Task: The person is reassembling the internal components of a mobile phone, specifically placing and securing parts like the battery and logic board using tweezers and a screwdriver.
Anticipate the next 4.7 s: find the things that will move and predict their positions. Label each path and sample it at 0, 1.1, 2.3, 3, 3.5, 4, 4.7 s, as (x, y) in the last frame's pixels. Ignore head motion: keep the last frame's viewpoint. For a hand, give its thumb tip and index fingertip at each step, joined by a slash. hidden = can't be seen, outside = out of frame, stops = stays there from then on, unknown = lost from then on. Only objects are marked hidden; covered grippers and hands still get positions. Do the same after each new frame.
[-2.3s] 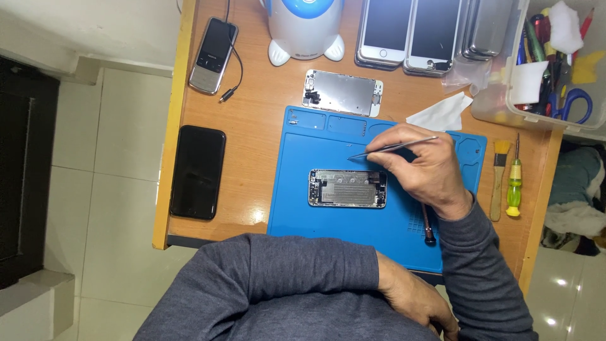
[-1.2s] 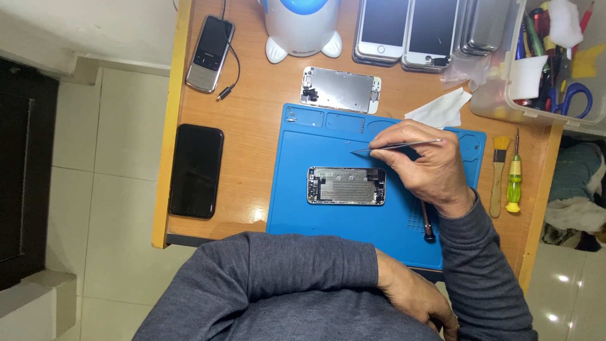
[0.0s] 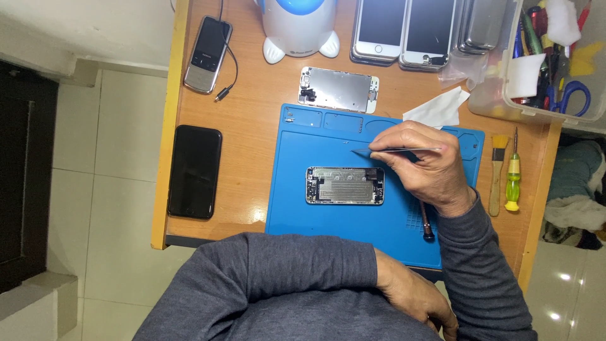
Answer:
metal tweezers: (397, 150) (397, 148) (396, 147) (395, 146) (393, 146) (393, 147) (401, 130)
right hand: (370, 153)/(372, 149) (371, 148)/(373, 146) (367, 149)/(371, 145) (366, 146)/(371, 143) (365, 147)/(369, 144) (366, 147)/(370, 145) (376, 133)/(376, 131)

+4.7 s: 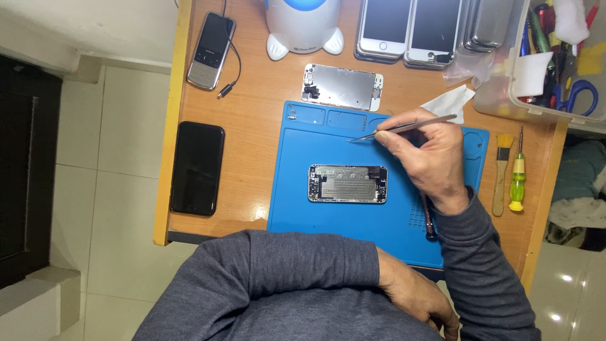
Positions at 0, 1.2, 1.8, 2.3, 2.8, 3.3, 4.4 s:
metal tweezers: (404, 128) (403, 129) (381, 109) (361, 120) stops
right hand: (379, 130)/(380, 129) (377, 132)/(378, 130) (353, 116)/(350, 110) (337, 124)/(335, 118) stops

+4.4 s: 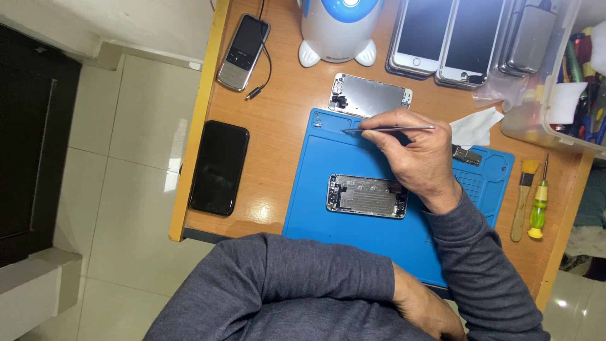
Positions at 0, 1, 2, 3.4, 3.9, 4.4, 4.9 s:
metal tweezers: (390, 129) (421, 131) (365, 140) (420, 156) stops
right hand: (364, 129)/(363, 126) (393, 136)/(394, 135) (339, 144)/(338, 137) (392, 154)/(393, 149) stops

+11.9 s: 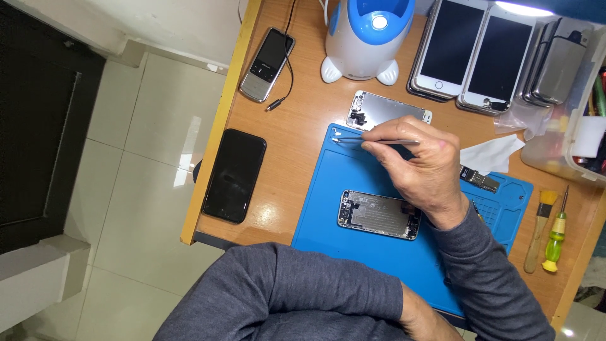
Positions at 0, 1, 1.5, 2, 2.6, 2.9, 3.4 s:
metal tweezers: (379, 141) (383, 139) (469, 132) (576, 263) (484, 286) (490, 288) (491, 295)
right hand: (365, 137)/(363, 136) (368, 134)/(367, 131) (443, 119)/(455, 119) outside/(597, 288) (477, 279)/(480, 277) (486, 286)/(489, 279) (489, 292)/(487, 285)

